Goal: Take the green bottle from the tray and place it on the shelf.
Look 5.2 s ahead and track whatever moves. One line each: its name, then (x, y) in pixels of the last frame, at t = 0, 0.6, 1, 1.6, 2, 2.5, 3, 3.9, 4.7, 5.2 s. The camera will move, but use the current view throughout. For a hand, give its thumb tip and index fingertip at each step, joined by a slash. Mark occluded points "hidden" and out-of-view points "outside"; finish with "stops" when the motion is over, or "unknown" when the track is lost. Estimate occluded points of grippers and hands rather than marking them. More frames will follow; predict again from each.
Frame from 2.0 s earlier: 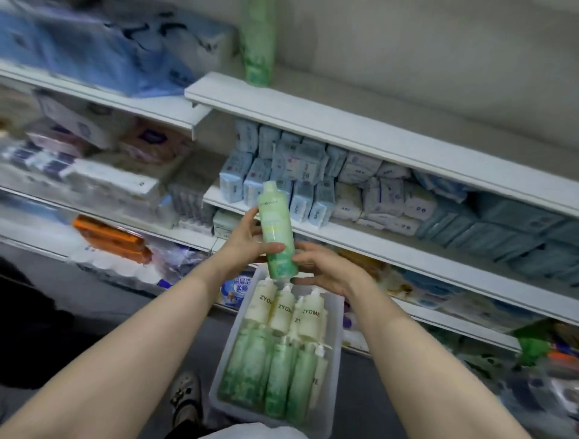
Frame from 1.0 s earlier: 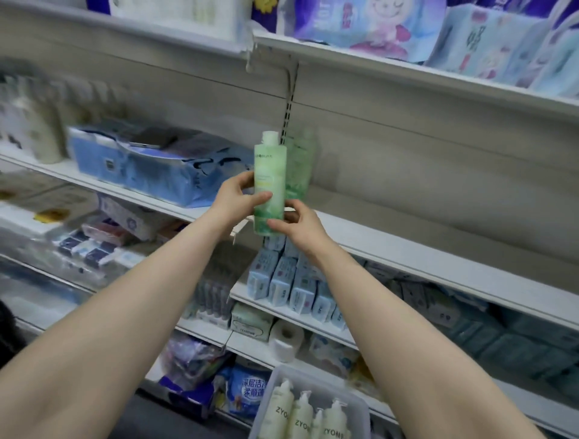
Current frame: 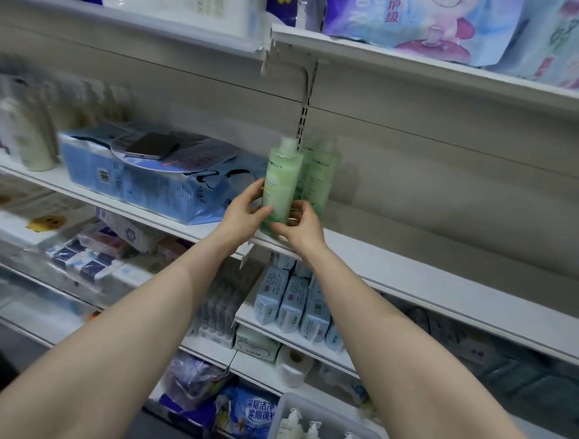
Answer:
green bottle: outside outside outside outside outside outside outside (392, 318) (371, 190) (355, 177)
left hand: (270, 209)/(270, 179) (284, 261)/(287, 240) (316, 327)/(319, 312) outside outside outside outside (382, 362)/(355, 305) (355, 224)/(347, 198) (340, 203)/(324, 185)
right hand: (264, 222)/(286, 206) (308, 258)/(306, 233) (331, 333)/(330, 310) outside outside outside outside (385, 277)/(377, 266) (368, 186)/(375, 178) (353, 192)/(353, 186)

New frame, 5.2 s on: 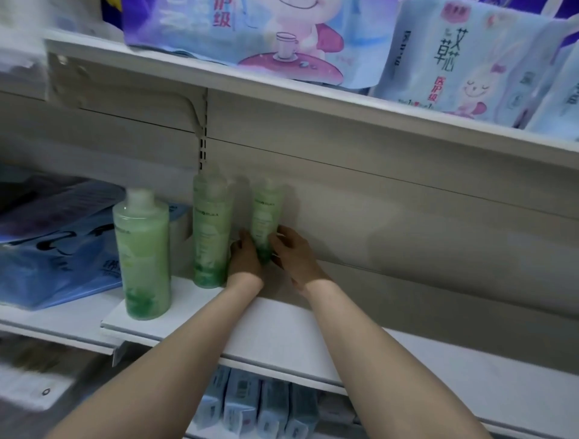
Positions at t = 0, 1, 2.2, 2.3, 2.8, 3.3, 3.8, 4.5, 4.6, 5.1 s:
left hand: (257, 249)/(236, 228) (263, 279)/(259, 266) outside outside outside outside outside outside outside (273, 378)/(264, 349)
right hand: (268, 237)/(269, 228) (287, 278)/(287, 258) outside outside outside outside outside outside outside outside/(271, 418)

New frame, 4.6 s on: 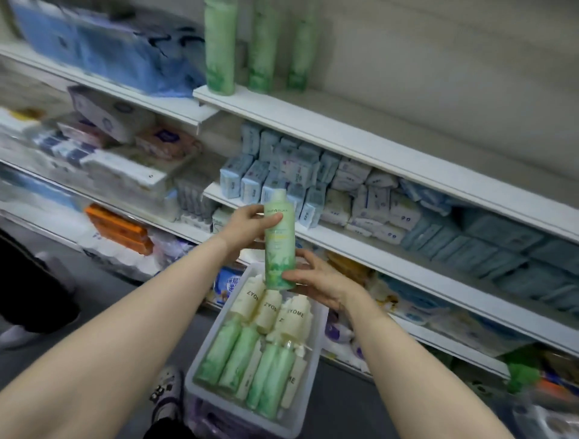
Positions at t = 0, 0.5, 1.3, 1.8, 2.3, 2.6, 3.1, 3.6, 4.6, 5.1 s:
green bottle: (280, 241) (289, 103) (297, 67) (302, 63) (302, 61) (295, 73) stops
green bottle: (277, 378) (277, 378) (277, 378) (277, 378) (277, 378) (277, 378) (277, 378) (277, 378) (279, 373) (278, 345)
left hand: (281, 217)/(276, 213) (296, 76)/(293, 80) (293, 84)/(293, 60) (289, 86)/(285, 77) (288, 87)/(284, 76) (285, 92)/(280, 85) (311, 136)/(317, 125) (295, 291)/(297, 280) (272, 400)/(267, 373) (285, 352)/(271, 337)
right hand: (282, 280)/(285, 258) (277, 146)/(292, 130) (280, 100)/(299, 82) (282, 93)/(301, 80) (283, 93)/(301, 80) (293, 102)/(313, 84) (332, 147)/(331, 131) (310, 298)/(313, 289) (279, 359)/(292, 359) (284, 330)/(283, 328)

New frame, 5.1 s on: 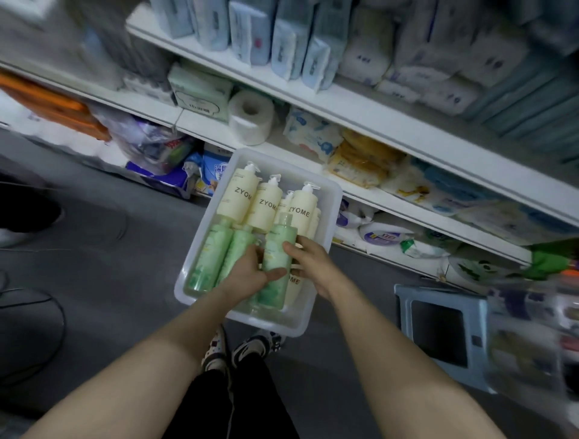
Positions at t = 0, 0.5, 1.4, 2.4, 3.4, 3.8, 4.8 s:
green bottle: (276, 262) (247, 197) hidden hidden hidden hidden hidden
left hand: (286, 269)/(269, 249) (272, 203)/(238, 166) unknown
right hand: (284, 244)/(282, 239) (270, 241)/(268, 211) outside outside (253, 112)/(258, 82) (248, 220)/(258, 206) (231, 235)/(247, 234)

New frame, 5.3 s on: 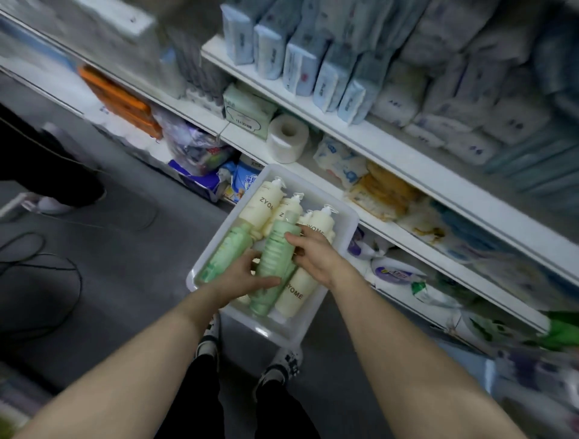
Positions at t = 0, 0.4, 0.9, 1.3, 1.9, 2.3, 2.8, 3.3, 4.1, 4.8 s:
green bottle: (276, 262) (317, 273) (310, 207) (384, 48) hidden outside outside outside hidden hidden
left hand: (281, 281)/(272, 259) (310, 273)/(309, 259) (323, 223)/(285, 168) (329, 132)/(322, 111) outside outside outside outside outside (222, 229)/(226, 210)
right hand: (284, 239)/(282, 231) (303, 209)/(315, 201) (307, 124)/(311, 125) (391, 0)/(376, 12) outside outside outside outside outside (242, 221)/(247, 206)

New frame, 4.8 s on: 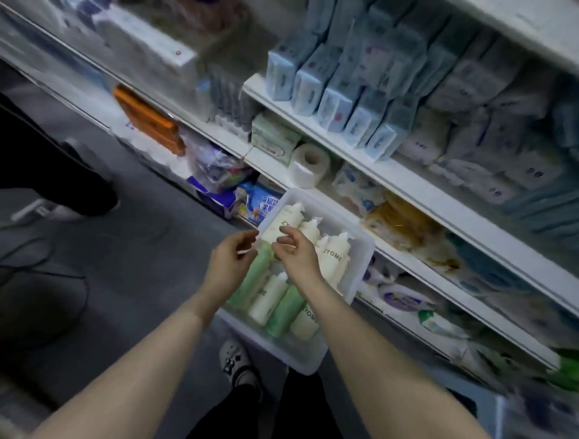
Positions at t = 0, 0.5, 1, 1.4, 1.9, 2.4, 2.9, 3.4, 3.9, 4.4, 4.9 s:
green bottle: (252, 274) (251, 271) (252, 272) (271, 274) (314, 231) (414, 124) outside outside outside outside outside
left hand: (254, 253)/(259, 235) (238, 294)/(240, 271) (242, 299)/(238, 272) (266, 304)/(259, 277) (313, 276)/(305, 234) (397, 184)/(384, 134) outside outside outside outside (487, 10)/outside
right hand: (273, 246)/(277, 231) (256, 264)/(259, 266) (252, 260)/(258, 263) (277, 259)/(282, 257) (329, 227)/(333, 215) (436, 120)/(442, 101) outside outside outside outside outside

